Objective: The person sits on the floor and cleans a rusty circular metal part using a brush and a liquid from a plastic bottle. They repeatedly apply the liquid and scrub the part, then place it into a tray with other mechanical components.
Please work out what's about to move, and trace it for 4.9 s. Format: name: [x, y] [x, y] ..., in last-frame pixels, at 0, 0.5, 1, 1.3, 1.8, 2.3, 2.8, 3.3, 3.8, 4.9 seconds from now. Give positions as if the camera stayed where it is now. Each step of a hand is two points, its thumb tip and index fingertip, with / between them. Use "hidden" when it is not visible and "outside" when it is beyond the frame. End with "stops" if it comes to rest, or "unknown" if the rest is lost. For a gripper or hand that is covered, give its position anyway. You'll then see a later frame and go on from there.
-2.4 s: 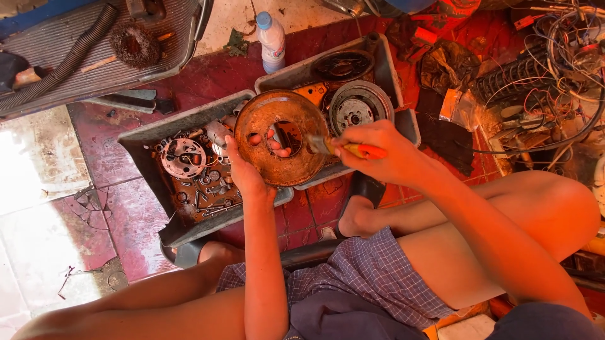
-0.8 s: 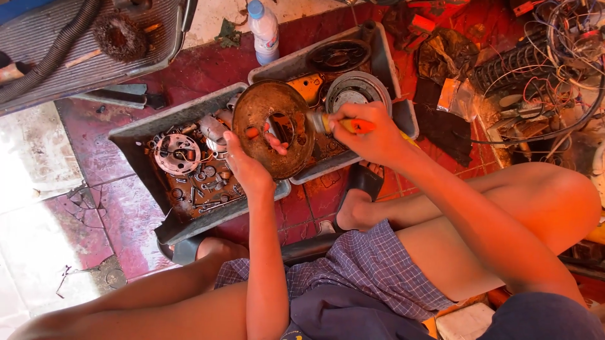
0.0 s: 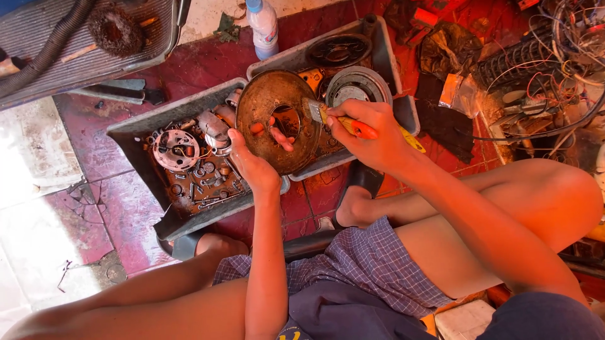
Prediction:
rusty round metal drum: [279, 123] [278, 128] [281, 126] [290, 126] [287, 127] [295, 135] [291, 135] [302, 137] [306, 132] [289, 131]
paintbrush with yellow and orange handle: [340, 121] [341, 135] [303, 167] [310, 162] [314, 153] [323, 136] [336, 120] [325, 125] [328, 114] [344, 94]
left hand: [227, 131]/[268, 120] [224, 141]/[255, 130] [234, 119]/[242, 122] [248, 132]/[285, 124] [250, 134]/[279, 133] [250, 125]/[250, 101] [244, 133]/[248, 104] [251, 137]/[257, 121] [273, 149]/[256, 127] [250, 142]/[293, 145]
right hand: [331, 114]/[331, 114] [337, 133]/[340, 140] [298, 168]/[297, 172] [303, 164]/[302, 167] [309, 158]/[307, 159] [317, 136]/[315, 137] [329, 122]/[325, 118] [322, 122]/[320, 123] [323, 110]/[325, 112] [341, 86]/[341, 91]

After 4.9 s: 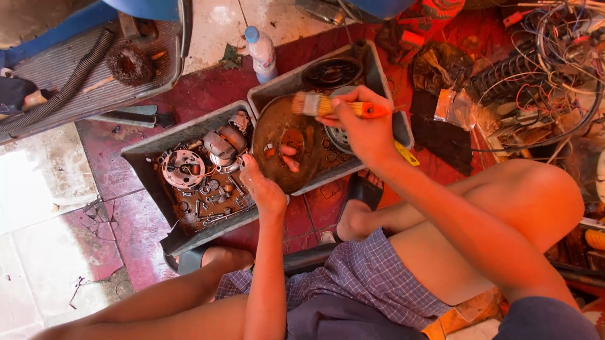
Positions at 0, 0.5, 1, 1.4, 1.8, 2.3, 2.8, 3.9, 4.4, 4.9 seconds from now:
rusty round metal drum: [287, 144] [280, 142] [286, 146] [289, 154] [294, 158] [303, 164] [320, 176] [306, 154] [297, 151] [310, 164]
paintbrush with yellow and orange handle: [338, 108] [315, 126] [316, 133] [316, 135] [300, 184] [300, 196] [318, 162] [325, 151] [324, 176] [315, 158]
left hand: [250, 155]/[292, 157] [239, 152]/[279, 149] [233, 149]/[276, 133] [220, 154]/[281, 136] [228, 153]/[283, 141] [232, 151]/[296, 139] [267, 150]/[318, 161] [268, 138]/[289, 141] [253, 144]/[296, 138] [263, 136]/[284, 141]
right hand: [335, 101]/[335, 105] [307, 125]/[307, 124] [311, 132]/[312, 137] [304, 141]/[305, 145] [293, 186]/[293, 190] [300, 201]/[297, 207] [316, 168]/[316, 168] [320, 150]/[319, 154] [317, 177]/[321, 183] [315, 161]/[313, 166]

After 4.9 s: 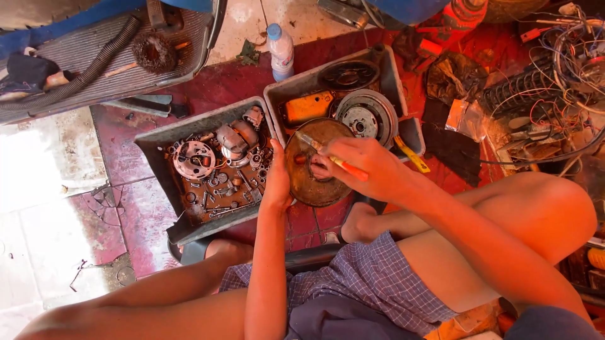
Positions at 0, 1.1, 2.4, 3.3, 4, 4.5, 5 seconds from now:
rusty round metal drum: [320, 161] [305, 142] [291, 140] [283, 134] [291, 140] [296, 145] [295, 145]
paintbrush with yellow and orange handle: [329, 156] [330, 140] [345, 154] [333, 170] [351, 135] [358, 141] [357, 131]
left hand: [277, 132]/[295, 138] [262, 145]/[284, 137] [226, 142]/[281, 147] [235, 142]/[256, 131] [233, 140]/[266, 149] [240, 139]/[270, 152] [244, 142]/[275, 147]
right hand: [329, 159]/[327, 164] [327, 141]/[332, 148] [343, 151]/[350, 162] [331, 169]/[330, 177] [350, 138]/[349, 144] [355, 139]/[359, 148] [340, 118]/[360, 137]

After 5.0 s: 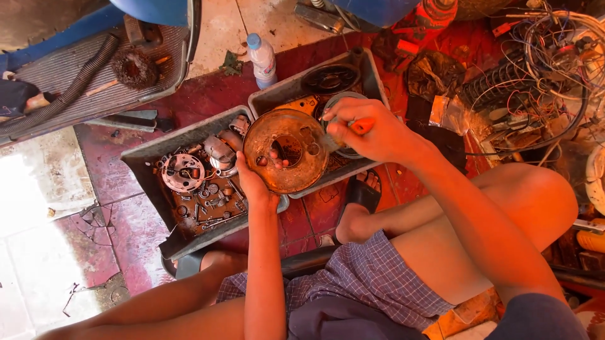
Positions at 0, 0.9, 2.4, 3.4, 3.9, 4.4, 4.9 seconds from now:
rusty round metal drum: [285, 151] [251, 158] [290, 141] [288, 133] [293, 129] [292, 130] [299, 130]
paintbrush with yellow and orange handle: [344, 134] [275, 48] [362, 131] [357, 119] [366, 116] [377, 104] [380, 96]
plastic bottle with blue cap: [262, 61] [266, 59] [348, 162] [356, 141] [363, 142] [365, 133] [361, 123]
left hand: [235, 151]/[266, 154] [205, 165]/[234, 163] [253, 140]/[280, 135] [270, 139]/[269, 142] [272, 137]/[274, 138] [261, 140]/[278, 142] [272, 123]/[268, 137]
right hand: [327, 122]/[347, 140] [262, 66]/[267, 40] [321, 162]/[322, 139] [318, 143]/[322, 144] [319, 144]/[333, 143] [332, 139]/[325, 123] [333, 123]/[325, 105]

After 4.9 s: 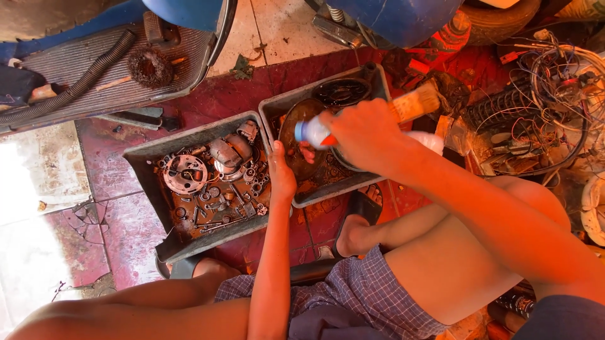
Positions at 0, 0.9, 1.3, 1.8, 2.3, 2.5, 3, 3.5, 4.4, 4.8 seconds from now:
rusty round metal drum: [304, 140] [292, 133] [280, 130] [284, 142] [269, 147] [269, 148] [281, 146] [280, 149] [283, 141] [282, 144]
paintbrush with yellow and orange handle: [389, 113] [386, 103] [372, 132] [340, 64] [290, 52] [299, 65] [334, 103] [327, 168] [331, 155] [319, 176]
plastic bottle with blue cap: [371, 139] [367, 126] [362, 156] [312, 61] [272, 57] [271, 72] stops
left hand: [279, 132]/[271, 144] [271, 133]/[282, 132] [233, 138]/[267, 142] [237, 144]/[263, 153] [215, 152]/[254, 155] [215, 155]/[255, 157] [225, 146]/[267, 150] [223, 154]/[266, 157] [230, 154]/[270, 149] [231, 158]/[271, 151]
right hand: [341, 136]/[334, 118] [343, 125]/[333, 101] [332, 161]/[329, 145] [316, 72]/[326, 32] [276, 68]/[288, 47] [285, 79]/[297, 59] [333, 91]/[330, 109] [332, 198]/[331, 177] [330, 159]/[331, 160] [317, 178]/[319, 184]

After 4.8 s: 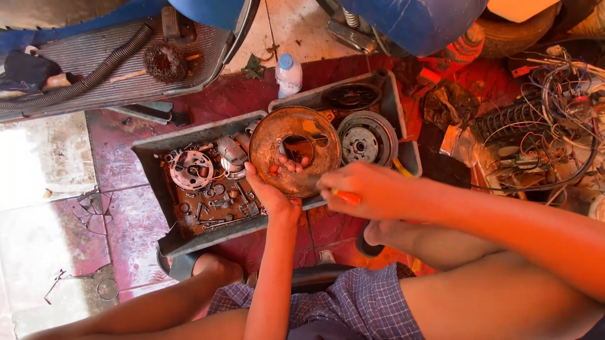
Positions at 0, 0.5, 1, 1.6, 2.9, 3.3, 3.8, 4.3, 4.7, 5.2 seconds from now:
rusty round metal drum: [295, 152] [290, 149] [288, 147] [285, 145] [291, 148] [304, 148] [311, 153] [323, 161] [317, 158] [315, 158]
paintbrush with yellow and orange handle: [334, 192] [337, 159] [339, 160] [335, 161] [326, 202] [318, 191] [314, 200] [323, 180] [320, 187] [335, 130]
left hand: [242, 163]/[282, 159] [240, 165]/[278, 159] [239, 165]/[277, 158] [240, 164]/[270, 164] [234, 165]/[280, 155] [245, 162]/[292, 156] [246, 156]/[294, 147] [256, 174]/[265, 156] [240, 173]/[276, 159] [264, 162]/[311, 159]
right hand: [332, 193]/[333, 199] [343, 160]/[336, 166] [339, 156]/[337, 162] [333, 159]/[335, 171] [323, 206]/[321, 210] [317, 194]/[322, 196] [310, 208]/[309, 211] [316, 186]/[313, 194] [309, 189]/[309, 199] [322, 132]/[318, 141]

